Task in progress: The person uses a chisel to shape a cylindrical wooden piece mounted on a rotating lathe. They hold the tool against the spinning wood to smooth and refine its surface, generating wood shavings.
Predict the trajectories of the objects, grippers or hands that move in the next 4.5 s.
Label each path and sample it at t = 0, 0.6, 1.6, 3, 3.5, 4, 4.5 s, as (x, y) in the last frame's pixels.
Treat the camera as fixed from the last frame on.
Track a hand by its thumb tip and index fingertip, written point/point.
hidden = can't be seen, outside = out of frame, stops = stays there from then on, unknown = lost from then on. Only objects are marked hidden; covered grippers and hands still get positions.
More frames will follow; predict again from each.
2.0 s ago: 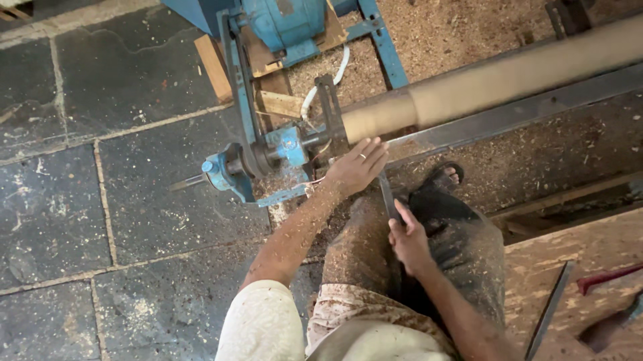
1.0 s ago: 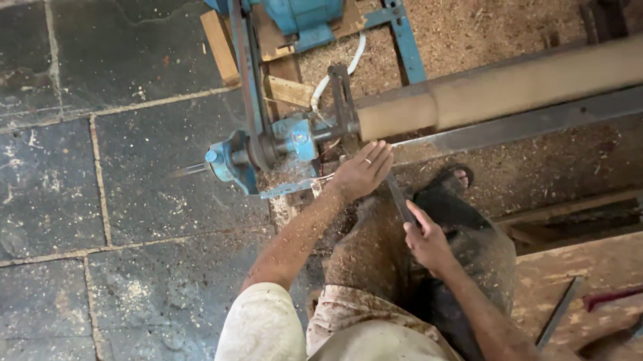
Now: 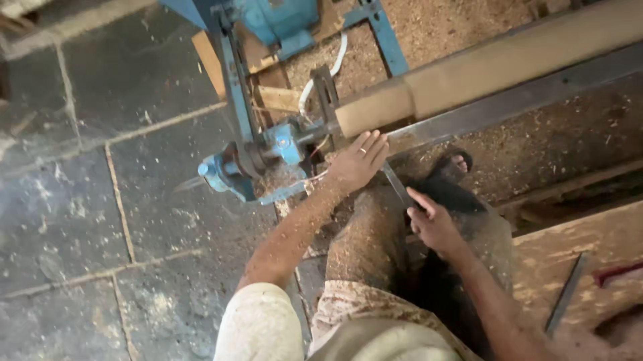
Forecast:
flat steel turning chisel: (397, 186) (385, 189) (400, 185) (435, 188) (377, 202) (376, 195) (381, 192)
left hand: (373, 168)/(382, 145) (373, 169)/(386, 148) (374, 167)/(381, 149) (322, 197)/(315, 178) (353, 185)/(368, 165) (359, 174)/(370, 157) (360, 173)/(370, 155)
right hand: (407, 213)/(406, 192) (387, 220)/(393, 199) (418, 206)/(412, 185) (420, 218)/(430, 197) (384, 226)/(387, 207) (384, 222)/(387, 201) (390, 217)/(391, 196)

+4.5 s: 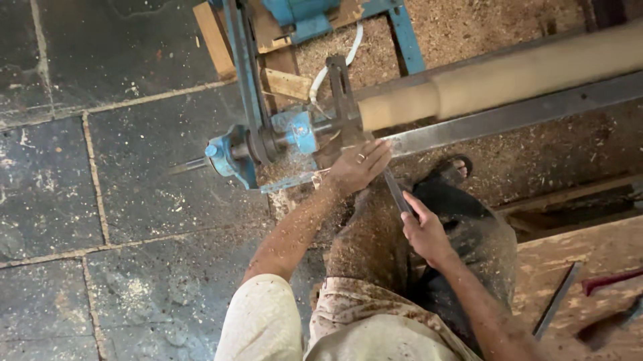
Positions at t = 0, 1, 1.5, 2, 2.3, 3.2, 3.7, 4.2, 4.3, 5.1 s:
flat steel turning chisel: (395, 190) (382, 190) (389, 186) (397, 184) (387, 192) (394, 189) (398, 185) (401, 184) (401, 183) (391, 190)
right hand: (402, 215)/(403, 194) (385, 220)/(392, 200) (395, 217)/(398, 197) (408, 207)/(408, 185) (389, 218)/(394, 198) (399, 213)/(400, 192) (406, 211)/(406, 189) (412, 208)/(408, 186) (414, 205)/(410, 183) (394, 218)/(398, 197)

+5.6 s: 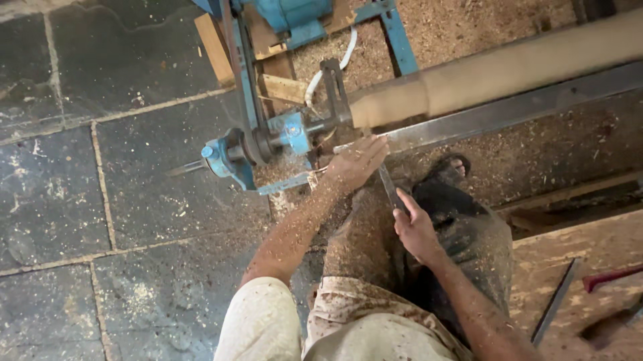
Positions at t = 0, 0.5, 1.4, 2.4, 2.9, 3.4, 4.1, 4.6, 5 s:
flat steel turning chisel: (389, 186) (390, 183) (397, 179) (403, 182) (391, 193) (391, 187) (389, 188) (393, 185) (399, 189)
left hand: (373, 162)/(384, 145) (370, 163)/(382, 144) (368, 162)/(380, 142) (409, 208)/(406, 188) (375, 171)/(387, 152) (377, 163)/(386, 142) (377, 167)/(387, 145) (375, 164)/(386, 143) (382, 167)/(397, 145)
right hand: (394, 211)/(396, 190) (399, 209)/(400, 188) (407, 201)/(405, 178) (406, 233)/(407, 219) (401, 225)/(398, 217) (397, 217)/(398, 195) (392, 219)/(395, 199) (399, 214)/(400, 193) (403, 219)/(406, 198)

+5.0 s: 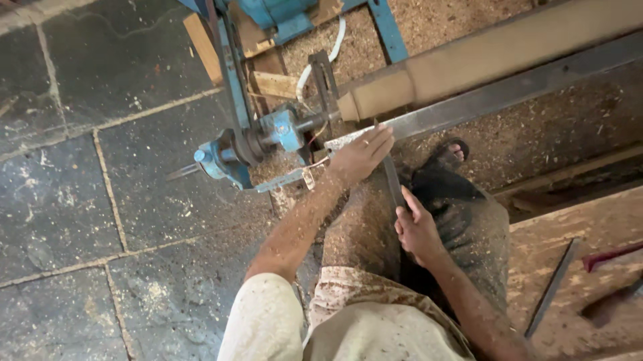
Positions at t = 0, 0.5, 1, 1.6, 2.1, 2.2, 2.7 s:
flat steel turning chisel: (393, 182) (394, 178) (396, 178) (398, 174) (397, 176) (399, 175) (410, 170)
left hand: (375, 161)/(388, 138) (378, 156)/(388, 134) (376, 155)/(387, 133) (379, 153)/(387, 131) (379, 150)/(388, 131) (378, 152)/(390, 131) (385, 149)/(395, 128)
right hand: (398, 211)/(401, 190) (400, 207)/(401, 185) (404, 205)/(405, 184) (408, 202)/(406, 181) (405, 202)/(404, 182) (408, 202)/(406, 182) (423, 197)/(419, 178)

